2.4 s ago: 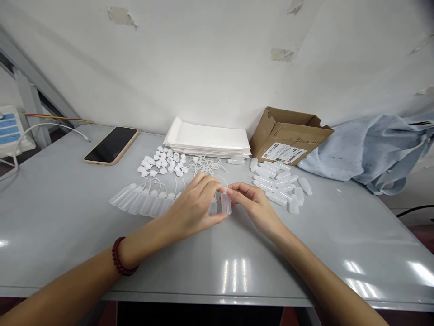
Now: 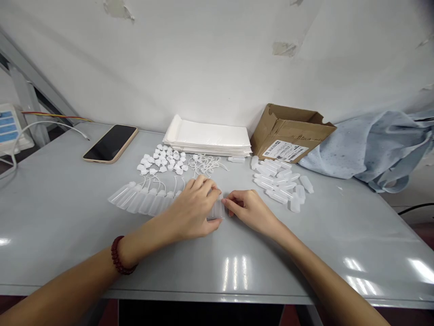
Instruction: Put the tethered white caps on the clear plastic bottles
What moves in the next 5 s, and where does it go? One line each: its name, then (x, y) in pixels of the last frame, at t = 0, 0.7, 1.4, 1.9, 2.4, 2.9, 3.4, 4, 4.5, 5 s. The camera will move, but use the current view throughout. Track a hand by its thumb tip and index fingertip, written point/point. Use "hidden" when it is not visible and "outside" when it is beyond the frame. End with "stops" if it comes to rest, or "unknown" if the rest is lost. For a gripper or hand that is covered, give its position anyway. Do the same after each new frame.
clear plastic bottle: hidden (264, 183) (264, 183) (262, 184) (262, 185) (261, 181) (236, 193) (234, 196) (235, 197) (231, 201)
tethered white cap: hidden hidden hidden hidden (195, 159) (195, 158) (221, 187) (221, 192) (224, 192) (227, 188)
left hand: (218, 216)/(220, 200) (214, 195)/(212, 175) (190, 168)/(194, 166) (193, 163)/(198, 157) (193, 160)/(195, 162) (197, 157)/(194, 159) (222, 183)/(221, 193) (222, 188)/(218, 200) (222, 189)/(221, 194) (229, 193)/(229, 186)
right hand: (224, 200)/(229, 214) (226, 197)/(232, 213) (263, 178)/(259, 177) (262, 185)/(262, 180) (261, 187)/(258, 183) (255, 182)/(255, 177) (229, 194)/(229, 187) (228, 198)/(226, 192) (230, 197)/(226, 188) (231, 192)/(226, 188)

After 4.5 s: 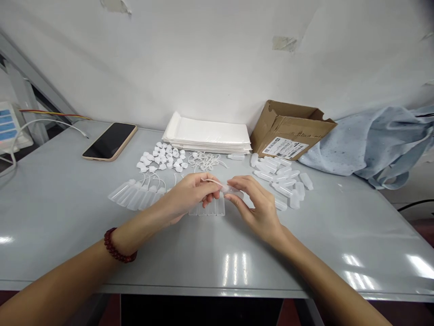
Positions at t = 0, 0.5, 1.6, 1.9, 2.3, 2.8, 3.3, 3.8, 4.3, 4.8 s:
clear plastic bottle: (235, 193) (231, 197) (229, 204) stops
tethered white cap: (224, 188) (227, 185) (230, 188) (232, 192) (229, 192) stops
left hand: (221, 185)/(221, 191) (228, 190)/(228, 183) (229, 210)/(234, 192) (232, 216)/(232, 198) (230, 212)/(229, 195) (228, 212)/(229, 194) (229, 215)/(228, 194) (192, 162)/(192, 159) (189, 163)/(194, 158) (191, 162)/(193, 164)
right hand: (230, 193)/(225, 185) (230, 189)/(226, 185) (231, 189)/(231, 196) (234, 193)/(233, 203) (234, 192)/(235, 204) (233, 194)/(233, 202) (234, 196)/(233, 204) (253, 190)/(252, 190) (267, 204)/(266, 198) (274, 205)/(272, 202)

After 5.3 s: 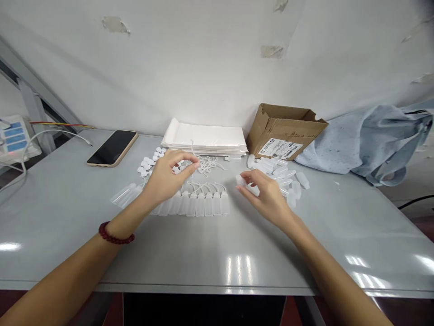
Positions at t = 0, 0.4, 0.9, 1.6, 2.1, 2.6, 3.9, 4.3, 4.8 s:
clear plastic bottle: (248, 187) (228, 192) (228, 191) (227, 198) (225, 200) (230, 204) stops
tethered white cap: (197, 162) (218, 185) (222, 187) (227, 185) (227, 188) (231, 190) stops
left hand: (198, 164)/(198, 164) (215, 187)/(220, 186) (219, 191)/(224, 188) (230, 211)/(229, 184) (225, 206)/(228, 186) (231, 210)/(232, 189) (235, 214)/(230, 194) (236, 212)/(228, 194) (236, 216)/(229, 196)
right hand: (240, 185)/(240, 180) (225, 197)/(225, 183) (227, 197)/(223, 184) (230, 194)/(219, 186) (232, 184)/(221, 188) (232, 190)/(225, 194) (237, 194)/(238, 202) (238, 193)/(232, 194) (238, 193)/(233, 196)

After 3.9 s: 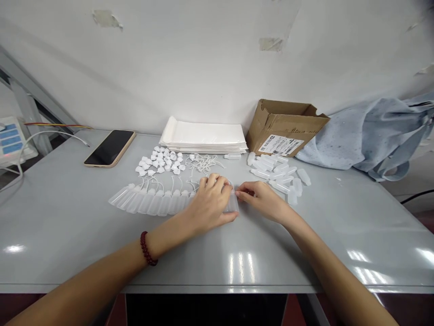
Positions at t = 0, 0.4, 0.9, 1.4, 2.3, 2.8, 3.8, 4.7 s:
left hand: (236, 212)/(231, 192) (236, 210)/(229, 192) (237, 214)/(229, 194) (206, 164)/(209, 163) (193, 165)/(195, 163) (186, 163)/(189, 162) (197, 167)/(201, 168) (196, 157)/(197, 157)
right hand: (238, 192)/(238, 200) (238, 191)/(232, 192) (239, 191)/(233, 194) (253, 178)/(249, 181) (240, 207)/(236, 194) (239, 204)/(235, 193) (264, 177)/(259, 170) (257, 176)/(252, 166)

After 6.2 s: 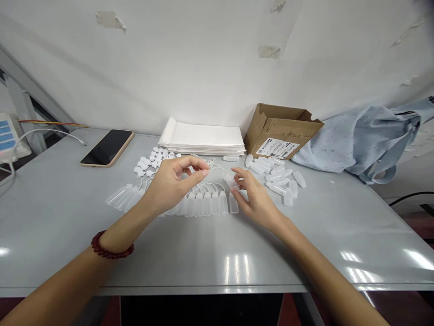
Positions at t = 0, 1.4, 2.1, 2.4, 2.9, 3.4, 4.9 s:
clear plastic bottle: (233, 183) (229, 187) (227, 189) (226, 191) (233, 191) (242, 196) (239, 203)
tethered white cap: (208, 169) (222, 181) (223, 182) (225, 184) (232, 178) (239, 186) (237, 192)
left hand: (208, 171)/(207, 172) (222, 186)/(225, 178) (224, 181)/(225, 183) (224, 183)/(224, 185) (232, 201)/(233, 178) (241, 204)/(239, 186) (238, 211)/(237, 192)
right hand: (235, 189)/(230, 170) (231, 193)/(224, 176) (227, 195)/(224, 183) (225, 197)/(224, 185) (231, 190)/(232, 182) (243, 191)/(240, 193) (242, 197)/(242, 203)

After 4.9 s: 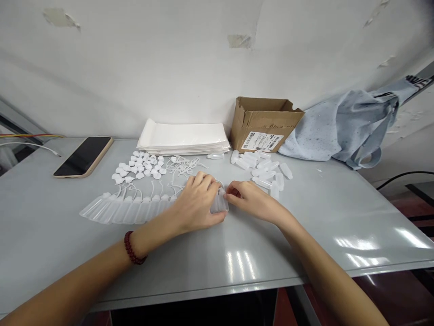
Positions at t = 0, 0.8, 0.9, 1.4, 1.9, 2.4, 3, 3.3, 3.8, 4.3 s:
clear plastic bottle: hidden hidden hidden (241, 166) (241, 168) (234, 172) (223, 178) (223, 180) (219, 182) (215, 185)
tethered white cap: hidden hidden hidden hidden (182, 168) (180, 154) (191, 173) (193, 181) (201, 176) (211, 179)
left hand: (223, 210)/(222, 191) (181, 167)/(179, 162) (177, 166)/(175, 163) (181, 173)/(181, 175) (181, 171)/(181, 174) (181, 154)/(179, 158) (193, 173)/(191, 182) (194, 176)/(185, 184) (194, 165)/(199, 176) (208, 184)/(213, 179)
right hand: (226, 195)/(228, 201) (233, 185)/(233, 194) (237, 178)/(235, 184) (240, 167)/(234, 164) (238, 169)/(235, 162) (231, 172)/(229, 166) (222, 180)/(221, 165) (221, 181)/(214, 164) (215, 184)/(210, 175) (211, 188)/(213, 177)

